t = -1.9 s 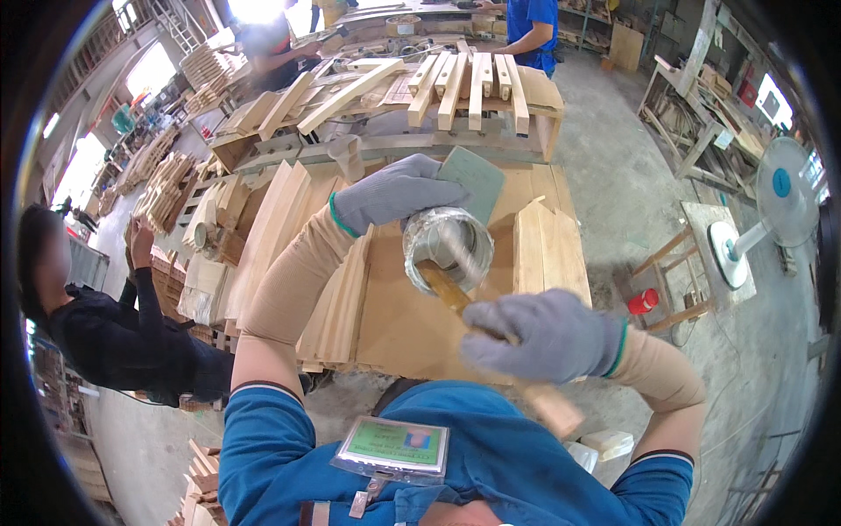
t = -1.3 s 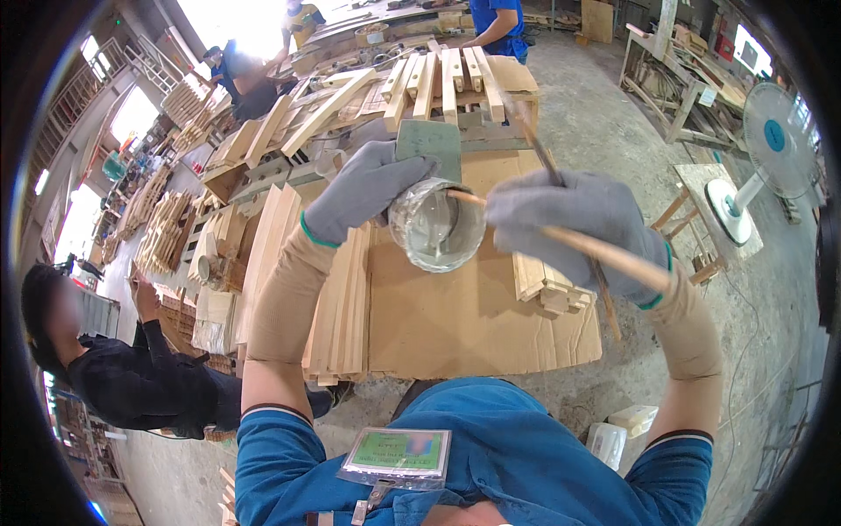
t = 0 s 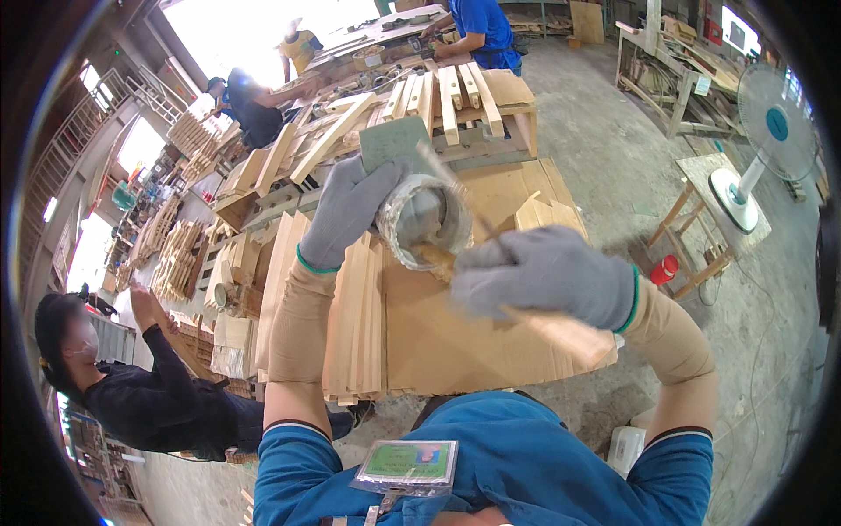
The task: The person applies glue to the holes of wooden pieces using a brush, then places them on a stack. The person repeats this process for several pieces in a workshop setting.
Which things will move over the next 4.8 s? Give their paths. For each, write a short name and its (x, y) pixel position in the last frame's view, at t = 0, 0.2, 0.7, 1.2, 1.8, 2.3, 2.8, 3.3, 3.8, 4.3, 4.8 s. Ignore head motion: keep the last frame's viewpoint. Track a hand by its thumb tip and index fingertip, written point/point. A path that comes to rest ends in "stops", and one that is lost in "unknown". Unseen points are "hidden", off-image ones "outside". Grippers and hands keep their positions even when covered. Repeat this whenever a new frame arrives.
glue cup with green tab handle: (422, 216) (420, 214) (426, 208) (421, 217) (404, 200) (406, 192) (407, 185) (415, 181) (412, 197) (412, 208) (416, 213)
flat wooden stirring stick: (513, 305) (500, 309) (540, 269) (541, 276) (523, 270) (484, 311) (507, 276) (549, 254) (536, 270) (497, 331) (511, 323)
thin glue brush: (493, 237) (486, 254) (545, 203) (552, 212) (518, 185) (475, 251) (509, 224) (558, 186) (541, 208) (486, 272) (476, 267)
left hand: (397, 165)/(407, 171) (394, 163)/(405, 165) (394, 154)/(405, 167) (378, 163)/(391, 168) (367, 145)/(381, 145) (369, 142)/(382, 143) (366, 141)/(379, 146) (381, 128)/(393, 132) (374, 155)/(383, 154) (369, 185)/(370, 166) (383, 177)/(388, 164)
right hand: (490, 298)/(466, 293) (488, 289)/(462, 287) (514, 260)/(484, 248) (503, 283)/(473, 268) (479, 270)/(448, 259) (481, 301)/(447, 293) (497, 276)/(459, 262) (525, 258)/(500, 242) (506, 278)/(484, 248) (474, 328)/(446, 306) (497, 314)/(475, 283)

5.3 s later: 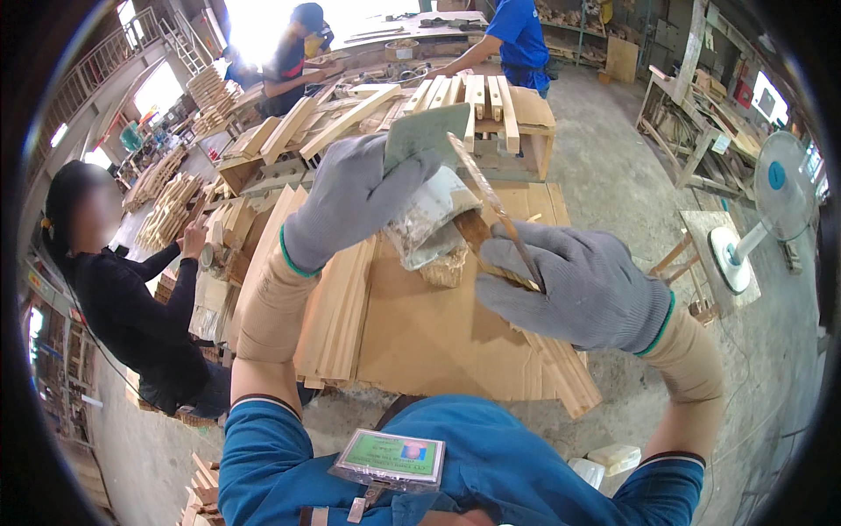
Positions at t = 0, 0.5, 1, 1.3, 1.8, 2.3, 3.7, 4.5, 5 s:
glue cup with green tab handle: (430, 209) (428, 204) (425, 225) (416, 237) (412, 232) (407, 224) (435, 235) stops
flat wooden stirring stick: (526, 313) (548, 271) (484, 325) (517, 307) (498, 305) (458, 320) (494, 290) (418, 318) (399, 308)
thin glue brush: (515, 241) (581, 225) (456, 307) (512, 257) (506, 287) (502, 308) (536, 284) (502, 318) (483, 297)
left hand: (422, 165)/(420, 160) (378, 180)/(378, 168) (410, 182)/(404, 186) (406, 194)/(401, 197) (379, 206)/(378, 195) (361, 200)/(368, 197) (424, 230)/(424, 228) (420, 319)/(434, 330) (398, 319)/(414, 326)
right hand: (510, 291)/(495, 267) (521, 290)/(525, 264) (486, 324)/(479, 309) (508, 307)/(494, 289) (495, 312)/(494, 299) (465, 349)/(451, 337) (505, 302)/(500, 297) (495, 324)/(498, 315) (473, 295)/(478, 290)

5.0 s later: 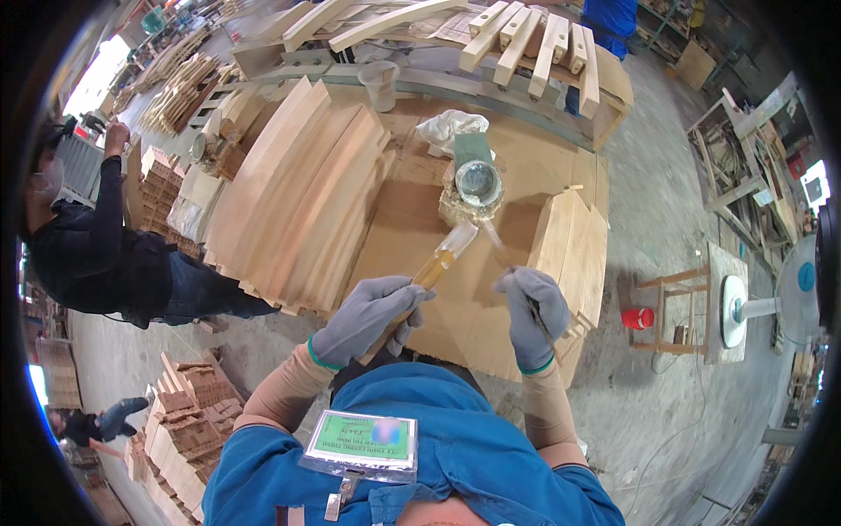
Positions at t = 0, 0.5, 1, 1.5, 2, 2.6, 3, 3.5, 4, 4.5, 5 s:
flat wooden stirring stick: (420, 285) (422, 185) (430, 169) stops
thin glue brush: (520, 288) (547, 247) (546, 245) (569, 269) (538, 285) (560, 304) (524, 287) (551, 268) (564, 255) (523, 244) (515, 239)
long curved wooden piece with two holes: (269, 175) (269, 175) (269, 175) (269, 175) (269, 175) (273, 169) (289, 168) (357, 159) (438, 176) (440, 188) (450, 192)
left hand: (412, 290)/(429, 299) (421, 179)/(420, 177) (452, 152)/(455, 156) (389, 182)/(370, 151) (259, 247)/(214, 241) (297, 135)/(282, 120) (315, 119)/(303, 108) (367, 98)/(382, 116) (465, 147)/(462, 156) (464, 171)/(460, 168) (476, 179)/(464, 173)
right hand: (509, 281)/(518, 279) (540, 245)/(543, 242) (542, 245)/(544, 237) (565, 262)/(565, 257) (532, 283)/(532, 276) (560, 306)/(559, 300) (517, 287)/(526, 279) (542, 265)/(545, 257) (561, 247)/(559, 244) (508, 231)/(513, 228) (501, 229)/(507, 226)

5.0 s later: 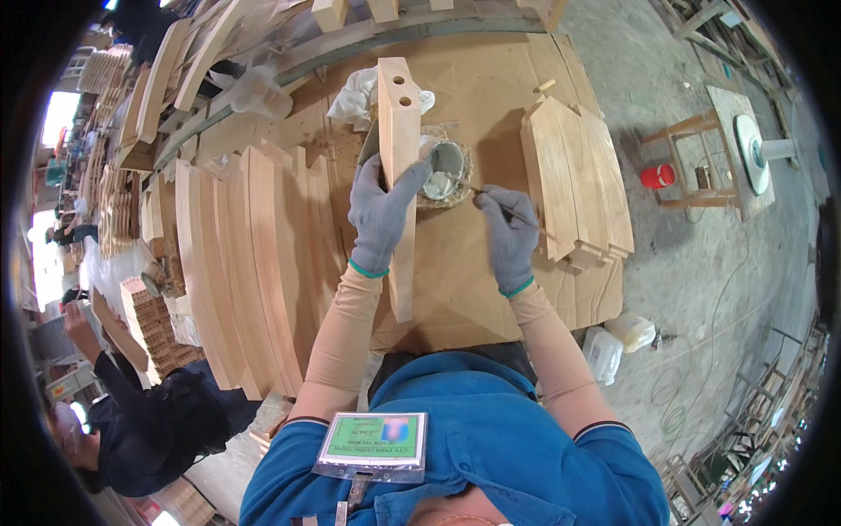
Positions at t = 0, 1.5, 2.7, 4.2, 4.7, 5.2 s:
thin glue brush: (506, 209) (557, 254) (535, 355) (458, 256) (510, 225) (581, 328)
long curved wooden piece with two holes: (399, 187) (371, 290) (394, 344) (403, 353) (402, 344) (391, 341)
left hand: (421, 166)/(403, 155) (376, 336)/(379, 291) (407, 401)/(409, 343) (418, 400)/(409, 341) (419, 391)/(410, 334) (402, 398)/(402, 336)
right hand: (483, 204)/(488, 198) (570, 243)/(567, 252) (509, 352)/(537, 355) (380, 321)/(432, 317) (422, 304)/(458, 295) (567, 321)/(585, 327)

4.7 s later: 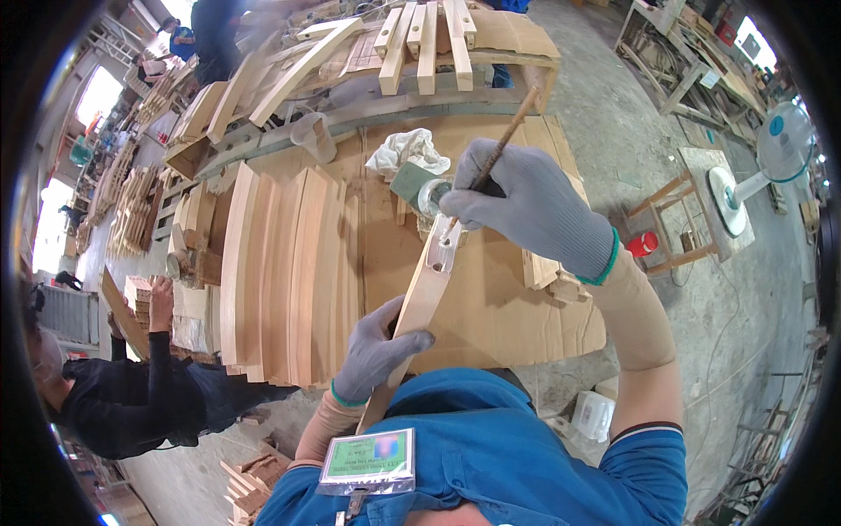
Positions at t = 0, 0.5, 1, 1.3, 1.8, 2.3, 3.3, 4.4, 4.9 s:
thin glue brush: (493, 158) (539, 224) (520, 250) (535, 255) (511, 255) (567, 235) (550, 230) (553, 260) (542, 280)
long curved wooden piece with two holes: (415, 316) (405, 311) (406, 310) (405, 308) (397, 303) (406, 275) (489, 97) (535, 67) (535, 67)
left hand: (429, 337)/(424, 302) (415, 343)/(418, 302) (414, 353)/(417, 302) (412, 350)/(416, 300) (411, 341)/(412, 292) (431, 318)/(400, 269) (406, 105)/(404, 86) (411, 276)/(412, 268) (481, 286)/(487, 278)
right hand: (452, 200)/(470, 198) (530, 219)/(541, 223) (493, 251)/(520, 250) (490, 244)/(519, 247) (483, 245)/(508, 251) (537, 236)/(558, 229) (518, 239)/(542, 197) (528, 259)/(568, 232) (531, 281)/(549, 257)

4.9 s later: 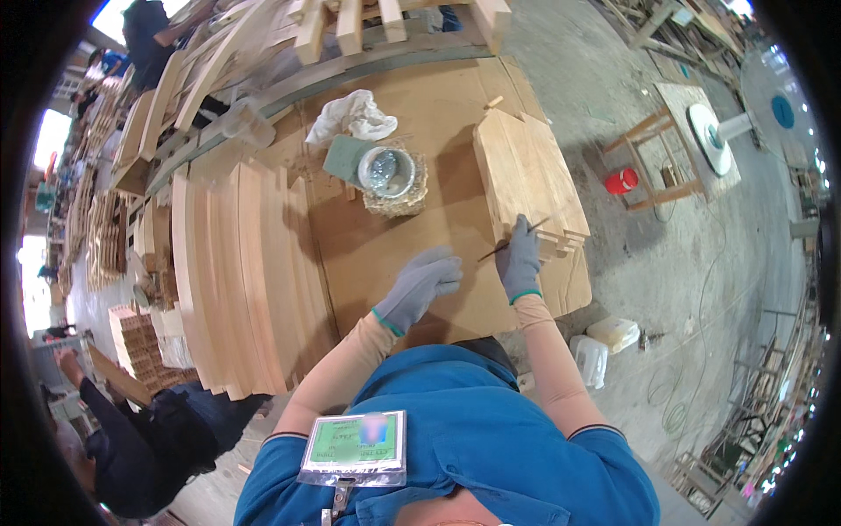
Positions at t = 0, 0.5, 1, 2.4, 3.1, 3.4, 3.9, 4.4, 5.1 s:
thin glue brush: (514, 239) (502, 233) (482, 223) (466, 206) (407, 145) (389, 172) (405, 152) (411, 151) (447, 154)
short wooden piece with three holes: (502, 178) (491, 188) (304, 201) (330, 160) (324, 331) (328, 349) (327, 349) (329, 348) (332, 320)
left hand: (443, 263)/(450, 250) (444, 261)/(448, 249) (332, 212)/(338, 193) (355, 192)/(346, 174) (357, 344)/(351, 278) (363, 354)/(354, 285) (358, 360)/(349, 285) (359, 363)/(352, 290) (360, 334)/(343, 269)
right hand: (502, 241)/(519, 213) (492, 245)/(507, 228) (480, 214)/(468, 201) (444, 202)/(443, 195) (360, 190)/(376, 192) (350, 234)/(367, 225) (364, 190)/(377, 189) (376, 196)/(393, 197) (416, 156)/(434, 156)

